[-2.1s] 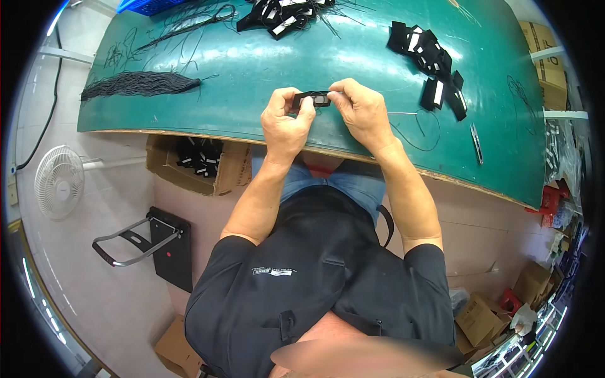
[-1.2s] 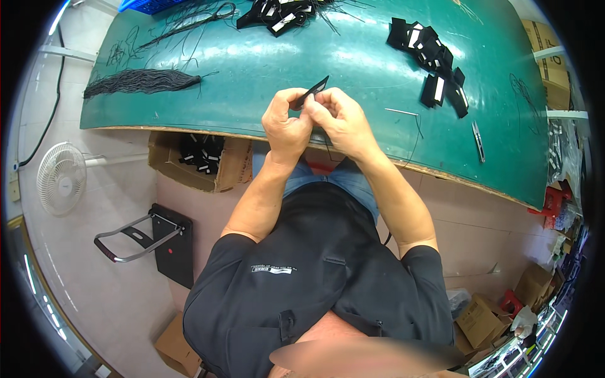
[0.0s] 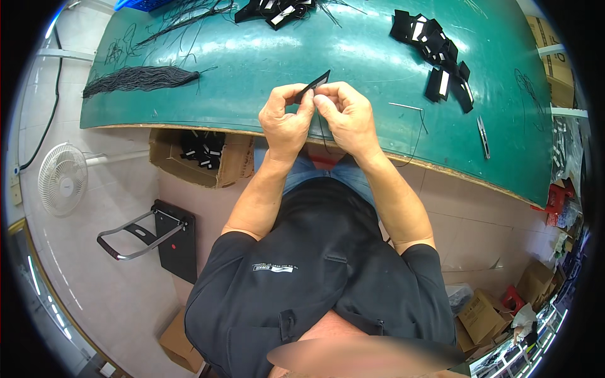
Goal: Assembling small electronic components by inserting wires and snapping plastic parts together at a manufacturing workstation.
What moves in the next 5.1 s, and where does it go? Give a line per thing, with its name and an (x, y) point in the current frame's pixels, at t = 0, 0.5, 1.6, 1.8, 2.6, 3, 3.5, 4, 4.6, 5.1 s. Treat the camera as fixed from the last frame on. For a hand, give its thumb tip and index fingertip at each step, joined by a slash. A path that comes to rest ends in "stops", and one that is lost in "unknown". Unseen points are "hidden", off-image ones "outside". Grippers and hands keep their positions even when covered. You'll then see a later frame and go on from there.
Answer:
black fabric tab with silver plate: (314, 85) (313, 85) (326, 94) (341, 101) (361, 107) (338, 94) (350, 102) (348, 101) (353, 104) (348, 103)
steel sewing needle: (406, 106) (406, 106) (406, 106) (406, 106) (406, 106) (399, 103) (378, 101) (353, 111) stops
black thread strand: (326, 146) (326, 144) (419, 148) (341, 140) (357, 141) (342, 133) (338, 132) (333, 129) (338, 131) (339, 131)
left hand: (310, 93)/(302, 88) (310, 94)/(301, 88) (321, 101)/(313, 93) (333, 110)/(328, 99) (352, 113)/(351, 104) (332, 99)/(330, 93) (333, 107)/(337, 101) (330, 106)/(337, 100) (335, 109)/(343, 103) unknown
right hand: (319, 97)/(318, 92) (316, 98)/(317, 100) (346, 97)/(350, 89) (349, 103)/(352, 98) (369, 108)/(372, 105) (415, 106)/(418, 99) (390, 104)/(390, 98) (374, 112)/(373, 107) stops

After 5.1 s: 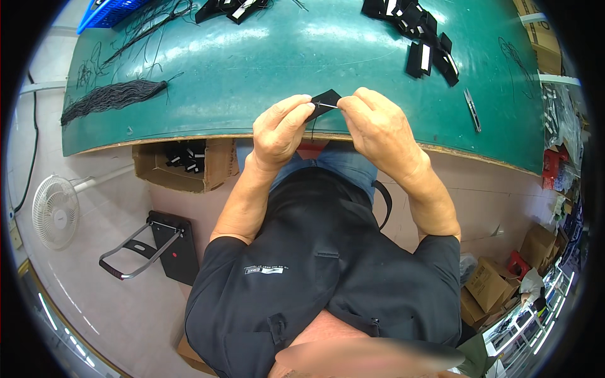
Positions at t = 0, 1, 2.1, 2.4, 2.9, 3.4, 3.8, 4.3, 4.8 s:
black fabric tab with silver plate: (317, 103) (300, 104) (321, 121) (309, 110) (279, 105) (261, 97) (250, 92) (149, 97) (161, 94)
steel sewing needle: (328, 105) (321, 110) (332, 120) (322, 108) (293, 108) (263, 110) (260, 110) (522, 165) (532, 191)
black thread strand: (313, 132) (306, 154) (325, 151) (319, 150) (300, 148) (266, 151) (263, 155) (319, 88) (356, 120)
right hand: (351, 111)/(346, 105) (343, 113)/(345, 109) (338, 114)/(334, 100) (326, 104)/(329, 87) (297, 117)/(290, 111) (273, 112)/(268, 107) (271, 119)/(267, 116) (531, 170)/(527, 163) (537, 204)/(534, 202)

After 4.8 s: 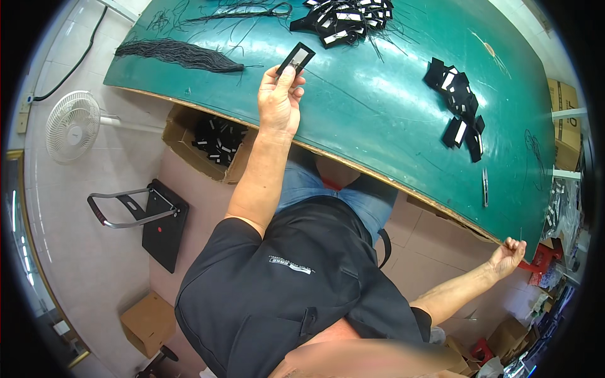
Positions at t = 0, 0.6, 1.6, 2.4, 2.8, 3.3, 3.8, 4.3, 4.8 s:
black fabric tab with silver plate: (296, 60) (355, 71) (385, 97) (389, 101) (374, 71) (398, 71) (461, 80) (446, 70) (444, 75)
steel sewing needle: (521, 236) (398, 118) hidden hidden hidden hidden (389, 124) stops
black thread strand: (416, 137) (386, 121) (435, 140) (409, 161) (433, 147) (444, 147) (456, 154) (442, 140) (423, 140)
metal thread snips: (485, 187) (485, 187) (485, 187) (485, 187) (485, 187) (485, 187) (485, 187) (485, 167) (418, 120)
left hand: (290, 69)/(285, 66) (352, 80)/(345, 73) (384, 105)/(382, 98) (389, 109)/(388, 102) (375, 77)/(374, 76) (401, 79)/(397, 78) (460, 88)/(455, 85) (448, 78)/(443, 77) (448, 83)/(441, 81)
right hand: (525, 244)/(522, 243) (439, 122)/(435, 119) (389, 107)/(393, 109) (400, 102)/(399, 101) (385, 115)/(385, 115) (406, 118)/(408, 116) (501, 160)/(508, 157) (498, 171)/(501, 170) (461, 126)/(455, 125)

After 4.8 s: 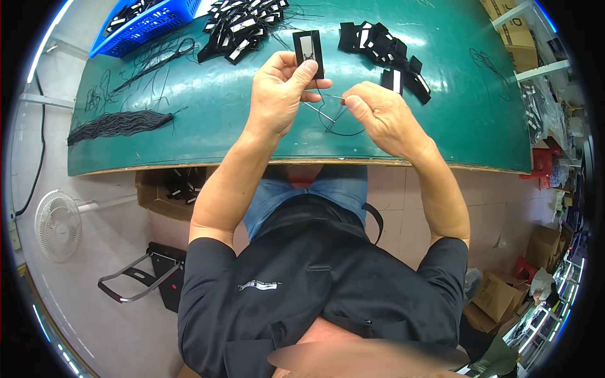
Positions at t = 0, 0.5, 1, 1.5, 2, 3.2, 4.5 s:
black fabric tab with silver plate: (308, 54) (307, 61) (309, 61) (309, 61) (310, 59) (261, 47) hidden
black thread strand: (336, 125) (333, 129) (333, 128) (333, 128) (334, 126) (337, 108) (336, 102)
metal thread snips: (342, 98) (334, 98) (332, 97) (330, 97) (330, 97) hidden (447, 119)
left hand: (313, 61)/(311, 61) (311, 69)/(310, 68) (313, 70)/(312, 68) (313, 70)/(311, 68) (316, 67)/(314, 66) (256, 54)/(250, 50) (326, 90)/(325, 86)
right hand: (349, 99)/(348, 99) (334, 105)/(348, 108) (334, 101)/(349, 103) (331, 101)/(348, 104) (333, 99)/(349, 102) (413, 94)/(413, 94) (343, 86)/(345, 83)

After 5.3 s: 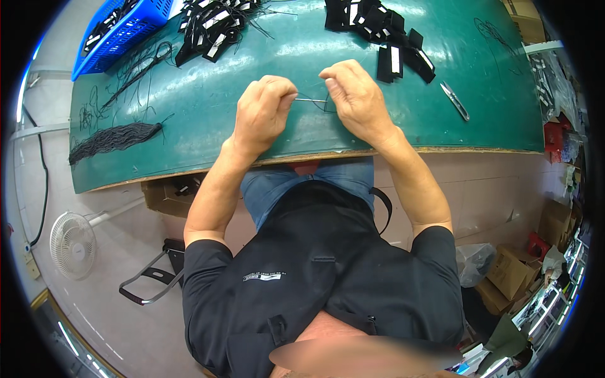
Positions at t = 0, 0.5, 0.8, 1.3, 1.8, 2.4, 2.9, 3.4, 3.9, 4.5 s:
black fabric tab with silver plate: (393, 61) (393, 61) (393, 61) (393, 61) (383, 56) (368, 55) (327, 59) (311, 102) (287, 90) (278, 91)
steel sewing needle: (312, 100) (302, 98) (303, 94) (429, 68) (423, 60) (400, 62) (366, 77) (313, 105) (377, 66) (282, 131)
black thread strand: (321, 108) (319, 148) (326, 134) (396, 124) (405, 141) (387, 154) (386, 156) (325, 175) (316, 141) (346, 146)
left hand: (294, 92)/(293, 89) (294, 141)/(292, 140) (294, 126)/(295, 123) (407, 74)/(402, 59) (414, 74)/(404, 57) (404, 78)/(392, 63) (336, 81)/(334, 73) (290, 139)/(299, 126) (270, 135)/(267, 127) (259, 136)/(249, 127)
right hand: (330, 82)/(328, 76) (315, 99)/(316, 91) (326, 93)/(329, 88) (447, 69)/(442, 68) (439, 63)/(436, 60) (416, 73)/(412, 72) (496, 76)/(495, 72) (313, 131)/(311, 129) (331, 106)/(333, 103) (284, 135)/(283, 134)

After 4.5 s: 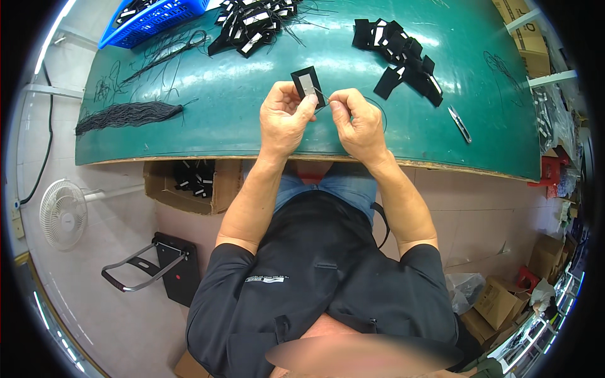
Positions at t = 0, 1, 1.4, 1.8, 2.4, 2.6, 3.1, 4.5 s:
black fabric tab with silver plate: (308, 88) (315, 88) (320, 94) (317, 96) (320, 120) (314, 128) (297, 134) (273, 110)
steel sewing needle: (322, 108) (331, 102) (336, 98) (320, 86) (312, 98) (308, 94) hidden hidden
black thread strand: (383, 115) (387, 111) (389, 106) (386, 104) (328, 153) (304, 143) (295, 125) (359, 117)
left hand: (314, 98)/(306, 90) (322, 96)/(313, 86) (323, 97)/(323, 89) (319, 97)/(320, 89) (307, 121)/(304, 113) (302, 132)/(297, 124) (274, 139)/(274, 131) (234, 129)/(235, 118)
right hand: (334, 101)/(334, 100) (339, 100)/(339, 100) (343, 102)/(343, 103) (336, 104)/(333, 106) (311, 99)/(313, 109) (310, 90)/(307, 98) (327, 60)/(318, 65) (467, 105)/(464, 108)

